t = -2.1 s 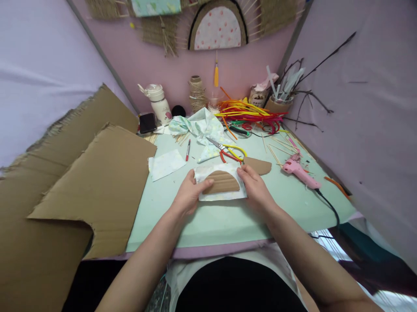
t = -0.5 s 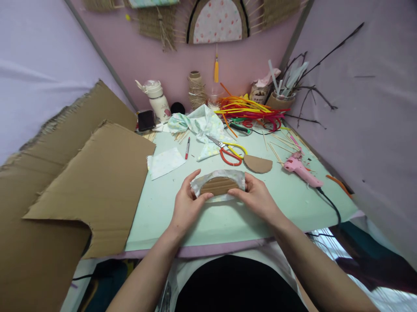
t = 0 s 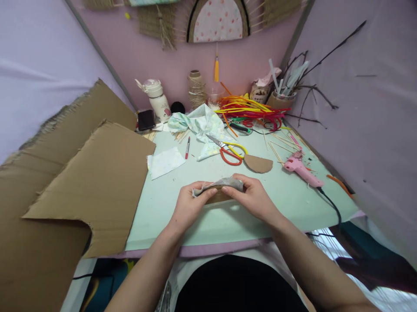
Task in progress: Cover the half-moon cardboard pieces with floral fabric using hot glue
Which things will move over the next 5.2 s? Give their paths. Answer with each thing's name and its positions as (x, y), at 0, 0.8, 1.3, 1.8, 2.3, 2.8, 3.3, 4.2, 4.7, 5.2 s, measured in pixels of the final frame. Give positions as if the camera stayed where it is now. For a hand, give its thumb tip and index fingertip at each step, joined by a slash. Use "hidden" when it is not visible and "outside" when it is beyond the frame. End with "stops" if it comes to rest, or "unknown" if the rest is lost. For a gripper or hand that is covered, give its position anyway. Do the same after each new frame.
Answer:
half-moon cardboard backed with floral fabric: (218, 191) (219, 187) (220, 189) (220, 188) (223, 190) (224, 188) (211, 174) (211, 174) (213, 173) (201, 161)
half-moon cardboard piece: (259, 164) (259, 164) (259, 164) (259, 164) (259, 164) (255, 167) (259, 165) (265, 170) (262, 172) (261, 174)
floral fabric rectangle: (166, 162) (166, 162) (166, 162) (166, 162) (166, 162) (166, 162) (158, 164) (226, 199) stops
left hand: (217, 188)/(218, 188) (215, 191)/(213, 185) (212, 194)/(206, 188) (230, 207)/(224, 180) (229, 207)/(222, 178) (222, 196)/(224, 174) (187, 168)/(186, 159) (240, 218)/(237, 209) (204, 162)/(203, 157) (205, 176)/(203, 171)
right hand: (224, 188)/(228, 192) (226, 188)/(224, 186) (231, 190)/(232, 191) (226, 199)/(220, 181) (236, 192)/(234, 168) (253, 172)/(257, 152) (251, 170)/(260, 151) (257, 175)/(265, 158) (254, 177)/(262, 161) (254, 180)/(261, 164)

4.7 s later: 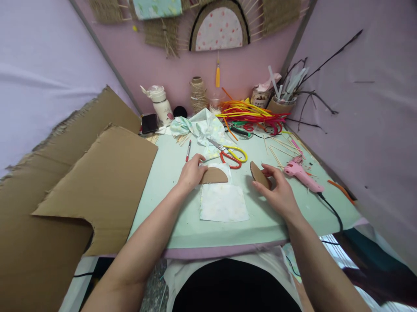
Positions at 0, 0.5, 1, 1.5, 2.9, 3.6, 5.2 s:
half-moon cardboard backed with floral fabric: (213, 176) (200, 165) stops
half-moon cardboard piece: (260, 176) (259, 178) (234, 193) (225, 202) (218, 199) (225, 199) (201, 207)
pink hot glue gun: (302, 174) (302, 174) (302, 174) (302, 174) (302, 174) (302, 174) (340, 169)
left hand: (204, 165)/(203, 160) (204, 178)/(203, 174) (227, 209)/(229, 198) (216, 200)/(225, 190) (205, 214)/(204, 189) (220, 207)/(226, 190) (191, 209)/(207, 191)
right hand: (253, 181)/(261, 165) (252, 183)/(260, 168) (234, 199)/(236, 186) (232, 211)/(234, 178) (222, 208)/(221, 188) (240, 214)/(236, 194) (330, 176)/(312, 173)

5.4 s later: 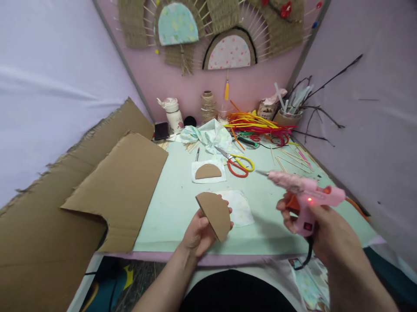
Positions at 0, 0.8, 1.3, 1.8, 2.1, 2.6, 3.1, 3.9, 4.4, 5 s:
half-moon cardboard piece: (215, 214) (221, 221) (222, 221) (222, 219) (222, 218) (220, 215) (218, 212) (211, 205) (218, 213) (219, 216)
pink hot glue gun: (306, 194) (261, 218) (259, 216) (266, 212) (270, 213) (274, 217) (273, 218) (270, 226) (266, 220) (262, 221)
left hand: (209, 218)/(217, 196) (220, 230)/(224, 202) (221, 230)/(223, 202) (220, 230)/(223, 201) (220, 228)/(222, 200) (217, 224)/(221, 199) (216, 221)/(219, 198) (213, 213)/(206, 190) (220, 223)/(219, 199) (221, 226)/(221, 201)
right hand: (304, 198)/(283, 202) (263, 229)/(255, 236) (261, 226)/(261, 244) (268, 222)/(267, 239) (272, 222)/(272, 240) (275, 227)/(264, 230) (276, 229)/(270, 240) (274, 239)/(263, 241) (267, 232)/(255, 228) (265, 232)/(262, 242)

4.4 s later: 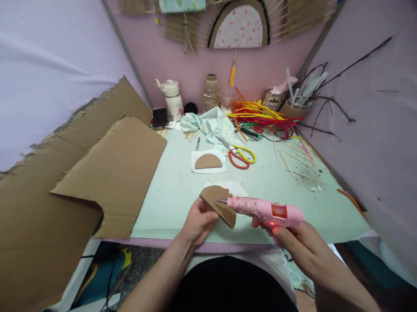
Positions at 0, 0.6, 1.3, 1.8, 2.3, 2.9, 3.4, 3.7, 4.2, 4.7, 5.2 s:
half-moon cardboard piece: (218, 204) (220, 206) (214, 200) (212, 197) (235, 193) (234, 197) (233, 198) (233, 197) (233, 198) (229, 195) (228, 196)
pink hot glue gun: (269, 212) (264, 213) (273, 216) (310, 204) (311, 188) (312, 177) (314, 184) stops
left hand: (220, 213)/(220, 190) (221, 217)/(221, 191) (215, 209)/(213, 186) (212, 206)/(212, 184) (232, 204)/(235, 183) (231, 204)/(232, 185) (230, 205)/(233, 185) (231, 205)/(233, 183) (230, 207)/(231, 184) (232, 230)/(234, 202) (238, 243)/(233, 203)
right hand: (269, 224)/(255, 220) (267, 224)/(261, 233) (276, 229)/(257, 219) (307, 214)/(282, 211) unknown

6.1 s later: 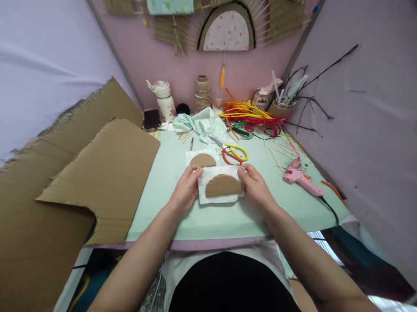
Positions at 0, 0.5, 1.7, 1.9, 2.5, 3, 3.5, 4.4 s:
half-moon cardboard piece: (223, 185) (216, 164) (215, 159) (216, 160) (215, 165) (215, 172) (215, 173) (213, 163)
floral fabric rectangle: (220, 186) (215, 158) (214, 153) (215, 152) (214, 158) (215, 164) (214, 165) (212, 157)
left hand: (205, 170)/(207, 171) (210, 162)/(207, 151) (211, 165)/(208, 159) (213, 166)/(209, 158) (212, 166)/(210, 158) (213, 167)/(211, 166) (213, 166)/(210, 167) (213, 169)/(212, 159)
right hand: (239, 169)/(239, 173) (220, 160)/(222, 152) (221, 164)/(222, 154) (220, 165)/(221, 157) (219, 164)/(217, 160) (217, 165)/(219, 169) (216, 166)/(218, 169) (221, 165)/(220, 168)

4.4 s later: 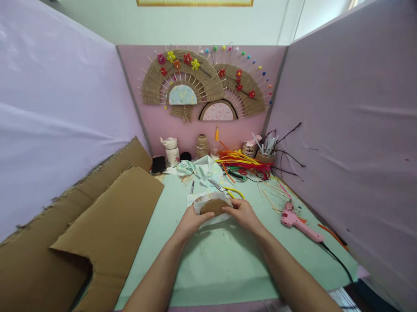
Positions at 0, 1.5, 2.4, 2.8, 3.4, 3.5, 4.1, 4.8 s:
half-moon cardboard piece: (214, 207) (193, 197) (194, 203) (195, 204) (195, 205) (195, 205) (194, 206) (191, 208)
floral fabric rectangle: (213, 201) (197, 199) (195, 206) (195, 207) (196, 207) (195, 208) (194, 208) (191, 211)
red and yellow scissors: (226, 192) (222, 201) (222, 211) (223, 211) (223, 210) (223, 210) (225, 211) (229, 212)
left hand: (214, 213)/(213, 203) (192, 197)/(193, 185) (193, 203)/(194, 186) (194, 204)/(196, 189) (194, 205)/(197, 192) (194, 204)/(197, 191) (193, 205)/(196, 191) (189, 206)/(193, 196)
right hand: (221, 209)/(221, 212) (233, 209)/(216, 207) (230, 219)/(220, 219) (224, 219)/(222, 219) (223, 219)/(224, 220) (223, 219)/(224, 220) (224, 221)/(227, 222) (227, 221)/(231, 222)

